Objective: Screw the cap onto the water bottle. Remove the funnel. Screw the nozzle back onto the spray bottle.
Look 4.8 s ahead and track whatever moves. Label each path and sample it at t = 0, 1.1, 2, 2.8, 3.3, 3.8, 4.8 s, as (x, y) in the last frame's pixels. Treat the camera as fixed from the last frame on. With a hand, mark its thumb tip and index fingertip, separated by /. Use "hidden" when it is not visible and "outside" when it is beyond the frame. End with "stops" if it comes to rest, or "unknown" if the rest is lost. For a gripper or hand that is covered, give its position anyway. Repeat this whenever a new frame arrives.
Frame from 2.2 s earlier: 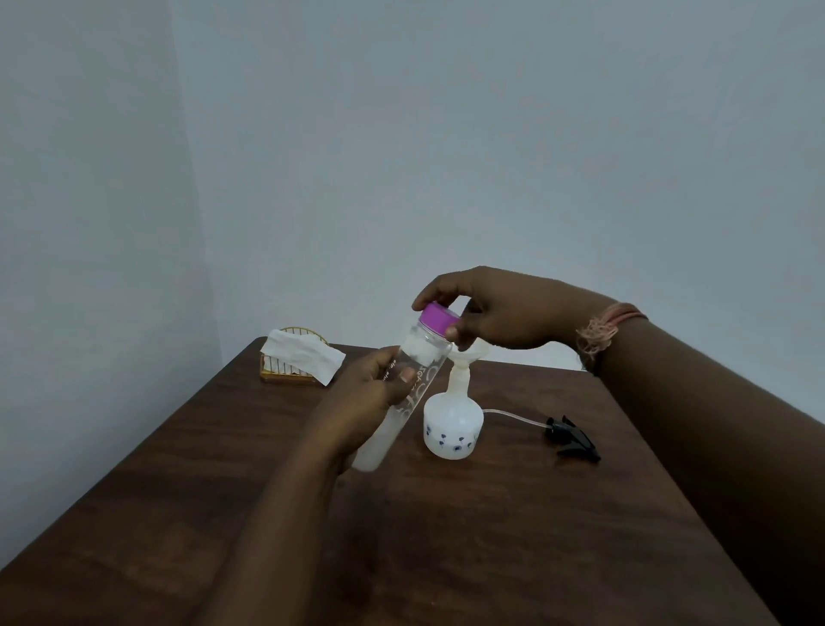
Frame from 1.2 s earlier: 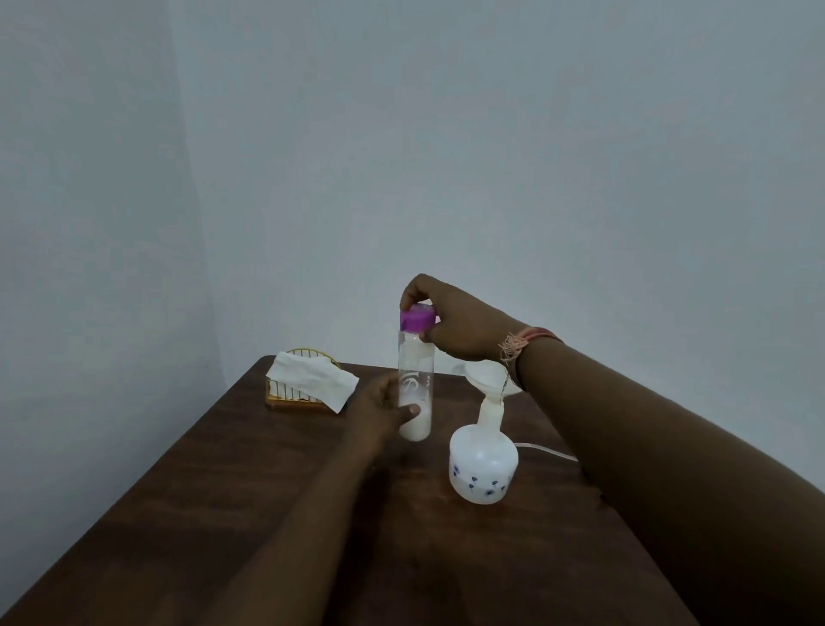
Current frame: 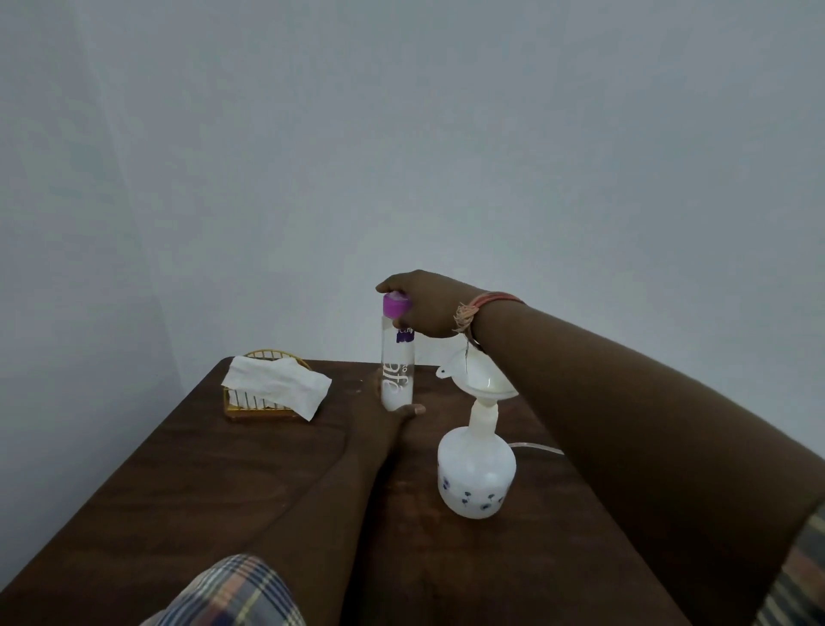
white plastic funnel: (480, 377) (503, 376) (588, 373) (596, 390) (636, 432) stops
white spray bottle: (476, 467) (489, 467) (485, 468) (486, 459) stops
black spray nozzle with tube: hidden hidden hidden hidden (626, 479) (635, 406) (669, 276)
left hand: (429, 406)/(385, 379) (519, 474)/(460, 438) (510, 474)/(458, 433) (510, 469)/(463, 425) (511, 466)/(463, 423) (513, 465)/(465, 424) (521, 463)/(464, 423)
right hand: (399, 318)/(383, 285) (481, 402)/(493, 372) (544, 359)/(541, 367) (573, 405)/(582, 390) (610, 465)/(619, 465) (650, 415)/(652, 416) (689, 287)/(689, 260)

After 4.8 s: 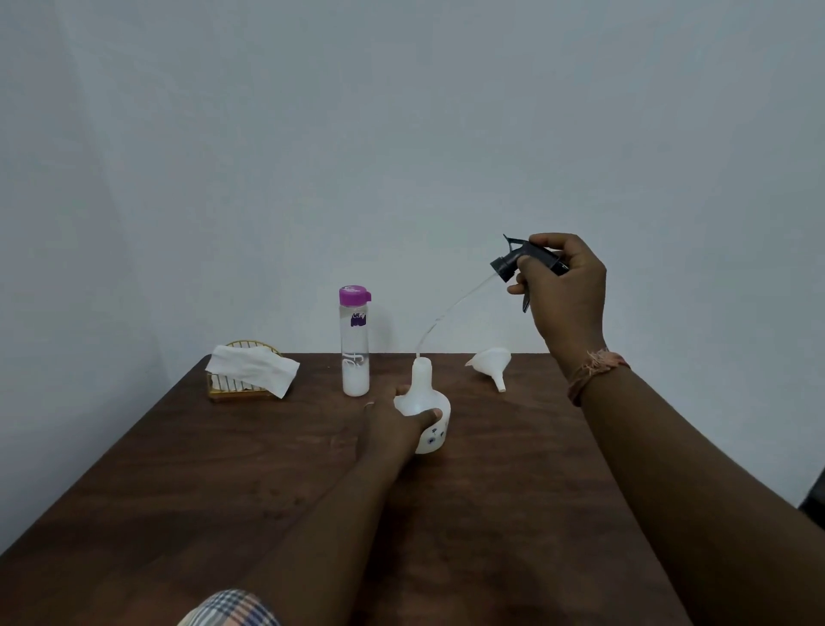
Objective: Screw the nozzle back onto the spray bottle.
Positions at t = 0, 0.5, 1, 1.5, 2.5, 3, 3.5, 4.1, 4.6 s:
black spray nozzle with tube: (528, 259) (496, 287) (441, 348) (436, 348) (427, 356) (421, 355) (423, 354) (418, 351) (416, 349)
right hand: (531, 265)/(532, 247) (497, 289)/(494, 271) (433, 358)/(434, 334) (424, 369)/(424, 343) (434, 365)/(423, 360) (407, 367)/(431, 370) (423, 369)/(409, 356) (420, 360)/(406, 349) (418, 361)/(413, 353)

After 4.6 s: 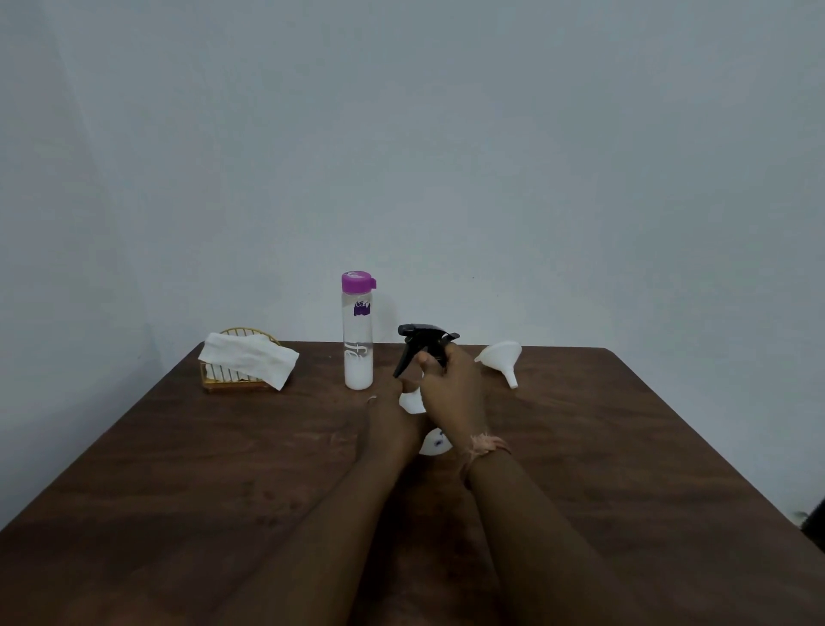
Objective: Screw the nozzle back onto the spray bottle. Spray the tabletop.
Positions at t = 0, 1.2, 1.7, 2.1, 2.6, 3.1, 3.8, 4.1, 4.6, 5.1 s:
white spray bottle: (427, 421) (505, 462) (522, 548) (509, 581) (514, 608) (545, 597) (549, 539) (532, 431) (495, 392) (487, 382)
black spray nozzle with tube: (424, 342) (547, 346) (563, 412) (509, 419) (501, 448) (527, 439) (548, 396) (558, 331) (505, 313) (501, 315)
left hand: (441, 404)/(418, 395) (511, 492)/(467, 391) (491, 562)/(496, 464) (430, 345)/(412, 306) (383, 415)/(367, 379) (374, 422)/(364, 386) (381, 430)/(372, 394) (383, 415)/(373, 390) (401, 399)/(385, 378) (406, 395)/(392, 395)
right hand: (427, 355)/(421, 347) (492, 383)/(493, 355) (510, 449)/(508, 423) (464, 425)/(465, 460) (462, 466)/(469, 512) (487, 459)/(498, 501) (507, 415)/(508, 416) (519, 342)/(528, 354) (482, 333)/(495, 338) (466, 387)/(492, 365)

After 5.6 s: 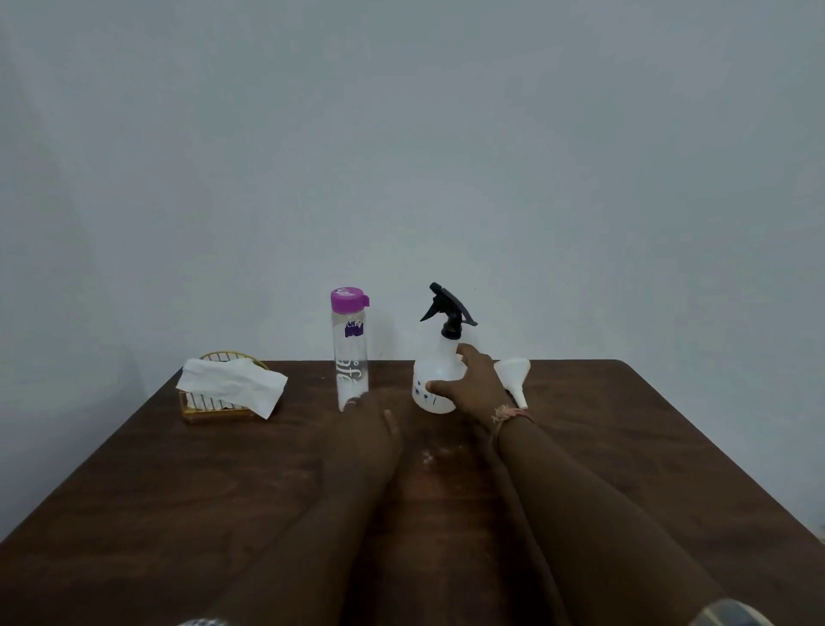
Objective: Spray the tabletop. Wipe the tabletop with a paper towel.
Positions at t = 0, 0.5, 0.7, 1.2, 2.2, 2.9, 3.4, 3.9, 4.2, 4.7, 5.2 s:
white paper towel: (233, 383) (233, 383) (233, 383) (233, 383) (219, 384) (238, 353) (357, 387) (463, 442) (486, 437) (436, 484) (517, 444)
left hand: (388, 408)/(375, 407) (367, 396)/(351, 385) (370, 390)/(353, 384) (347, 378)/(331, 372) (167, 431)/(174, 423) (210, 368)/(224, 371) (333, 403)/(347, 382) (380, 421)/(388, 434) (372, 424)/(374, 427) (360, 445)/(356, 421) (345, 439)/(338, 417)
right hand: (425, 387)/(448, 351) (438, 383)/(452, 345) (439, 382)/(452, 346) (407, 366)/(414, 368) (234, 413)/(230, 387) (261, 358)/(254, 350) (347, 393)/(332, 395) (499, 410)/(481, 408) (469, 450)/(494, 482) (369, 516)/(370, 461) (469, 436)/(486, 416)

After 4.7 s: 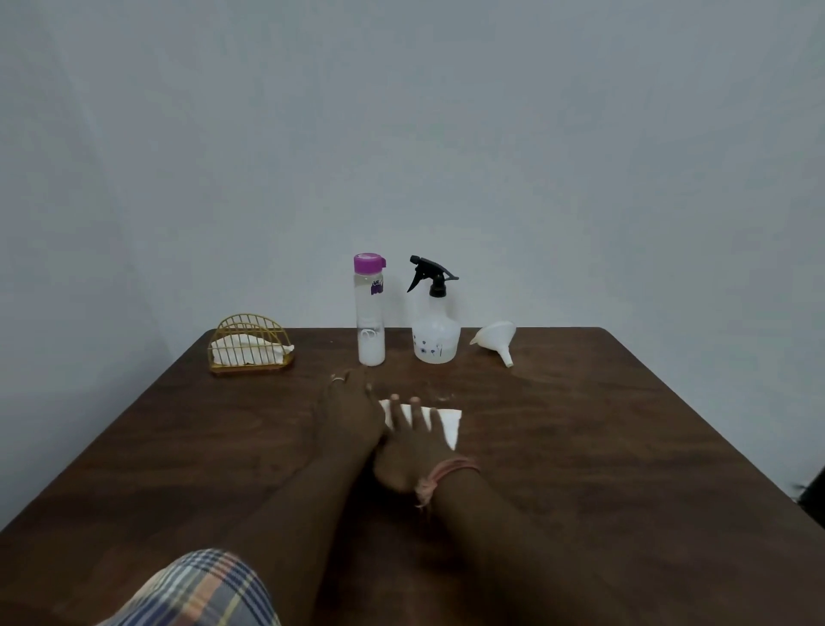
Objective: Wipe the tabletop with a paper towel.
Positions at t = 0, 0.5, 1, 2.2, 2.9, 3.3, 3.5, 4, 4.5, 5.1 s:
white paper towel: (431, 422) (501, 392) (436, 411) (541, 416) (429, 453) (528, 451) (487, 439) (448, 511) (530, 389) (527, 307)
left hand: (366, 386)/(362, 369) (353, 381)/(346, 365) (403, 374)/(393, 365) (364, 405)/(356, 383) (382, 402)/(368, 394) (438, 427)/(420, 409) (415, 417)/(400, 402) (432, 405)/(419, 400) (512, 356)/(545, 373) (519, 308)/(534, 308)
right hand: (373, 445)/(374, 403) (460, 383)/(475, 370) (384, 440)/(391, 390) (502, 409)/(518, 389) (365, 479)/(361, 429) (496, 456)/(500, 421) (450, 446)/(468, 408) (472, 510)/(440, 506) (534, 391)/(522, 380) (530, 308)/(525, 299)

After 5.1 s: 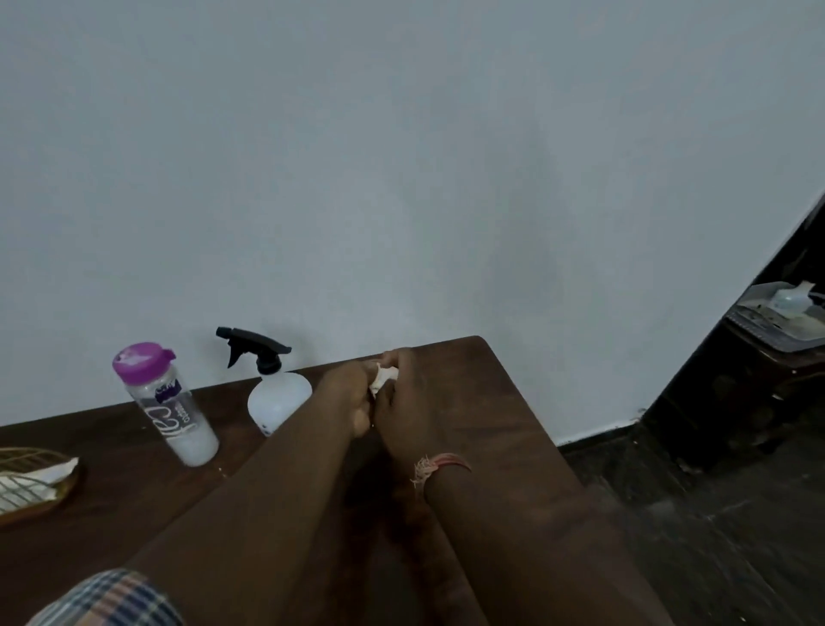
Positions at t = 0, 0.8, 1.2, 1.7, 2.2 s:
white paper towel: (383, 378) (663, 408) (710, 358) (589, 428) hidden
left hand: (375, 376)/(393, 371) (640, 405)/(669, 399) (642, 374)/(622, 338) (585, 370)/(567, 331) (568, 333)/(544, 299)
right hand: (384, 386)/(378, 371) (662, 418)/(642, 418) (713, 362)/(703, 350) (614, 438)/(596, 424) (604, 375)/(595, 381)

